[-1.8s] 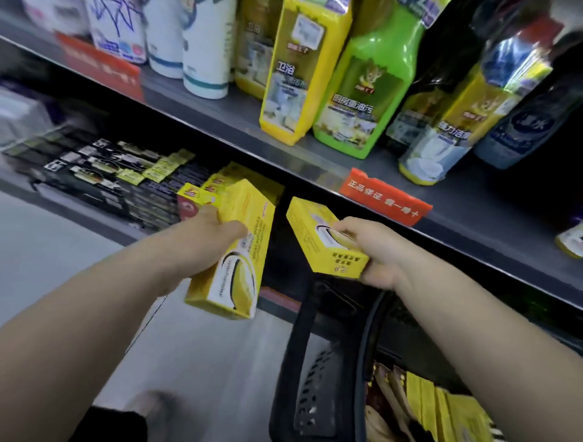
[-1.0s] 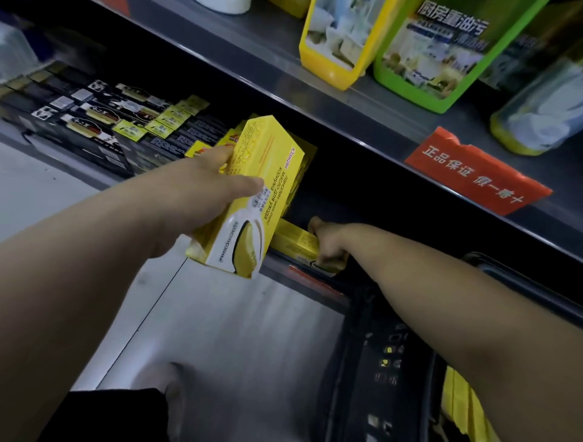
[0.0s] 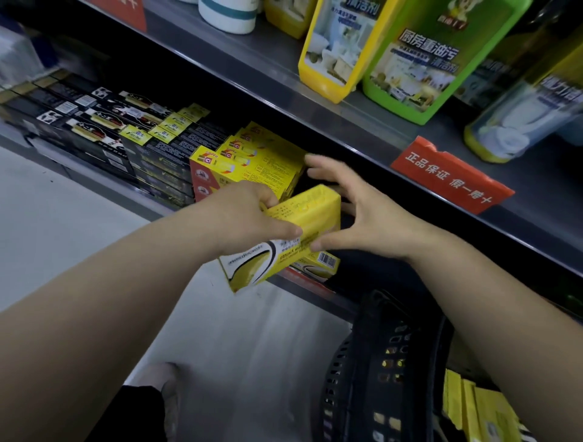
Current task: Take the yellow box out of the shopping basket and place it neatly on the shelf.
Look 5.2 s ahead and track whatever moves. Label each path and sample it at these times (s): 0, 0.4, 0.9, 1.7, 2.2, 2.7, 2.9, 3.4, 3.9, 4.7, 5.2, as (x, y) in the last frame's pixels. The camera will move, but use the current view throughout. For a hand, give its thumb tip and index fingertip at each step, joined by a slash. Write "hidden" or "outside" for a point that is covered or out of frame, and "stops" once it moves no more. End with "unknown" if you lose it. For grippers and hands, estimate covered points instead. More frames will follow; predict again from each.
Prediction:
yellow shoe polish box with shoe picture: (282, 237) (352, 233) (305, 228) (320, 227) (326, 238) (301, 230) (303, 232) (307, 234) stops
yellow and red shoe polish box: hidden hidden hidden hidden hidden hidden hidden hidden hidden outside (514, 439)
left hand: (309, 232)/(283, 214) (289, 198)/(286, 186) (280, 210)/(286, 207) (317, 243)/(314, 246) (297, 231)/(300, 202) (283, 197)/(298, 200) (281, 194)/(296, 195) (389, 265)/(405, 271) outside outside outside/(510, 410)
right hand: (307, 248)/(302, 161) (358, 237)/(365, 218) (316, 240)/(321, 222) (335, 249)/(320, 256) (339, 247)/(337, 219) (307, 244)/(317, 227) (308, 266)/(318, 228) (368, 244)/(363, 219) outside (554, 436)/(539, 435) outside

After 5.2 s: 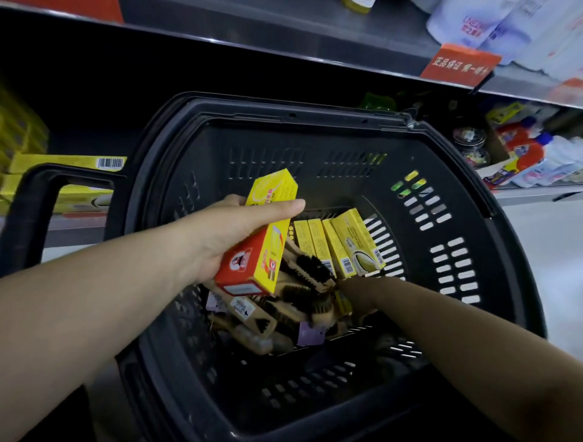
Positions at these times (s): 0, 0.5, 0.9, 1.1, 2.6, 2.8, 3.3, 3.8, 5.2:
yellow and red shoe polish box: (260, 234) (251, 227) (79, 204) outside outside outside outside outside outside
yellow and red shoe polish box: (343, 303) (320, 254) (229, 205) (96, 183) outside outside outside stops
left hand: (309, 216)/(279, 215) (284, 194)/(295, 225) (229, 204)/(250, 193) (115, 168)/(143, 155) outside outside outside outside (74, 157)/(94, 150)
right hand: (352, 320)/(332, 290) (332, 204)/(312, 201) (258, 120)/(254, 145) (127, 90)/(145, 107) outside outside outside outside (178, 129)/(163, 128)

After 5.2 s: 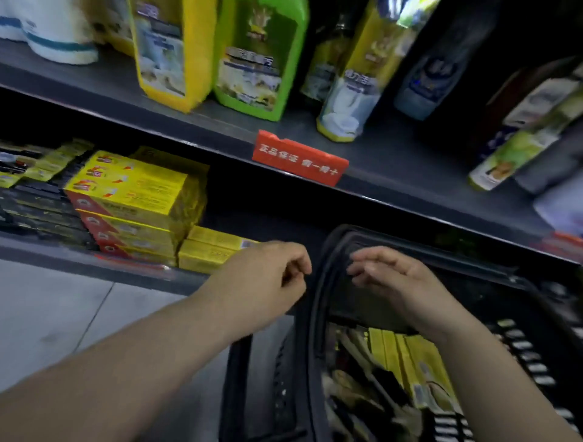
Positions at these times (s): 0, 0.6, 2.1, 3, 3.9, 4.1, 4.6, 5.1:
yellow shoe polish box with shoe picture: (433, 374) (431, 362) (394, 345) (419, 340) (445, 348) (455, 350) (460, 308) (208, 272)
yellow shoe polish box with shoe picture: (410, 369) (410, 369) (413, 365) (375, 335) (402, 338) (412, 340) (402, 290) (170, 290)
yellow shoe polish box with shoe picture: (393, 358) (393, 358) (393, 358) hidden (426, 367) (471, 368) (550, 333) (290, 244)
left hand: (300, 275)/(314, 274) (407, 345)/(417, 351) (397, 318)/(379, 310) (432, 309)/(377, 309) (448, 327)/(399, 305) (462, 326)/(406, 304) (463, 268)/(404, 268) (205, 238)/(198, 249)
right hand: (363, 268)/(348, 262) (430, 362)/(453, 354) (412, 382)/(414, 382) (425, 353)/(405, 347) (426, 374)/(430, 378) (473, 357)/(470, 369) (541, 329)/(480, 313) (288, 234)/(279, 247)

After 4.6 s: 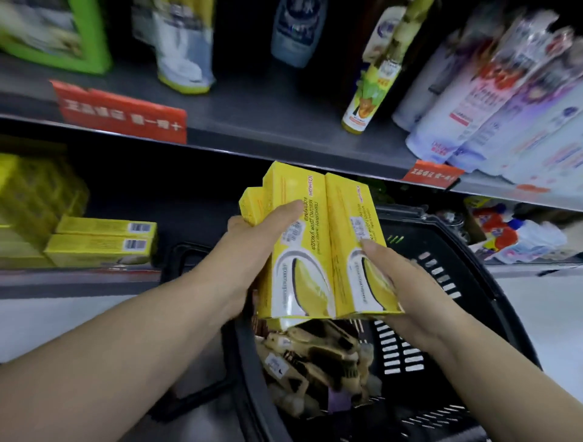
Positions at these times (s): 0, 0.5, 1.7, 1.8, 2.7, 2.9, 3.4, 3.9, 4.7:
yellow shoe polish box with shoe picture: (298, 242) (42, 261) (38, 264) (42, 261) (113, 198) stops
yellow shoe polish box with shoe picture: (256, 237) outside (13, 297) (18, 295) (88, 267) (90, 263) (88, 249) (141, 187) (121, 185)
yellow shoe polish box with shoe picture: (363, 246) (124, 211) (110, 211) stops
left hand: (301, 203)/(271, 217) (12, 222)/(23, 239) outside/(14, 264) outside/(12, 256) (28, 241)/(45, 258) (34, 241)/(51, 250) (24, 233)/(41, 237) (55, 223)/(53, 215) (82, 218)/(86, 217)
right hand: (361, 245)/(330, 244) (119, 200)/(102, 217) (9, 258)/(24, 263) (8, 261)/(33, 257) (132, 205)/(126, 185) (134, 204)/(133, 192) (97, 206)/(90, 216) (128, 187)/(132, 165) (136, 199)/(140, 183)

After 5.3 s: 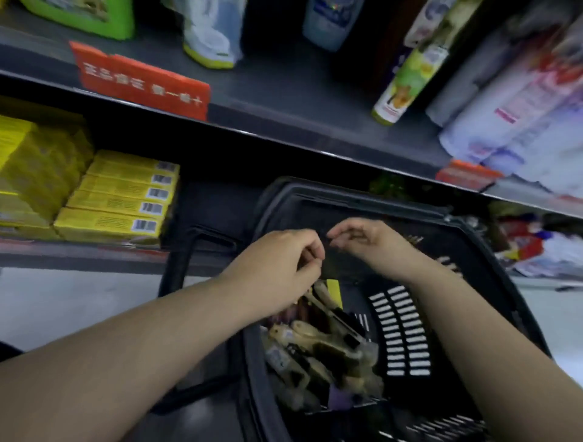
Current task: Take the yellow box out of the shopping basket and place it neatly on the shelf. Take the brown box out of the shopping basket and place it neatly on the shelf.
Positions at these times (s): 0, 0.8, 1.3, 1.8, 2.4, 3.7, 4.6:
yellow shoe polish box with shoe picture: (334, 293) (338, 291) (353, 285) (276, 224) (151, 157) (146, 152) (146, 152)
left hand: (323, 257)/(330, 258) (342, 299)/(342, 301) (345, 279)/(334, 246) (272, 195)/(250, 195) (84, 164)/(80, 189) (194, 196)/(200, 190) (320, 277)/(318, 271)
right hand: (336, 246)/(327, 242) (329, 299)/(336, 304) (358, 277)/(353, 272) (282, 231)/(274, 213) (159, 155)/(175, 138) (189, 176)/(177, 170) (292, 311)/(294, 282)

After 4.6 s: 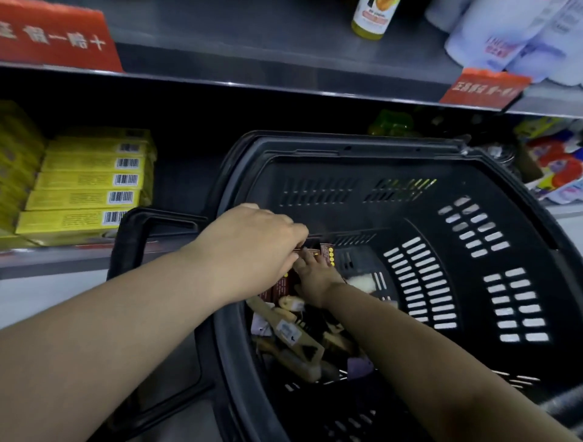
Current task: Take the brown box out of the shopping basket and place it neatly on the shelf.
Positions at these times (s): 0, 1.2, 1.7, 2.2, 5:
brown shoe polish box: (327, 256) (338, 267) (325, 251) (317, 222) (338, 229)
brown shoe polish box: hidden (315, 278) (312, 285) (311, 288) (308, 191)
left hand: (309, 246)/(308, 239) (301, 252)/(299, 243) (340, 234)/(326, 231) (318, 223)/(302, 198) (339, 231)/(305, 179)
right hand: (297, 281)/(295, 251) (328, 260)/(343, 256) (347, 219)/(329, 228) (301, 267)/(310, 267) (295, 282)/(298, 280)

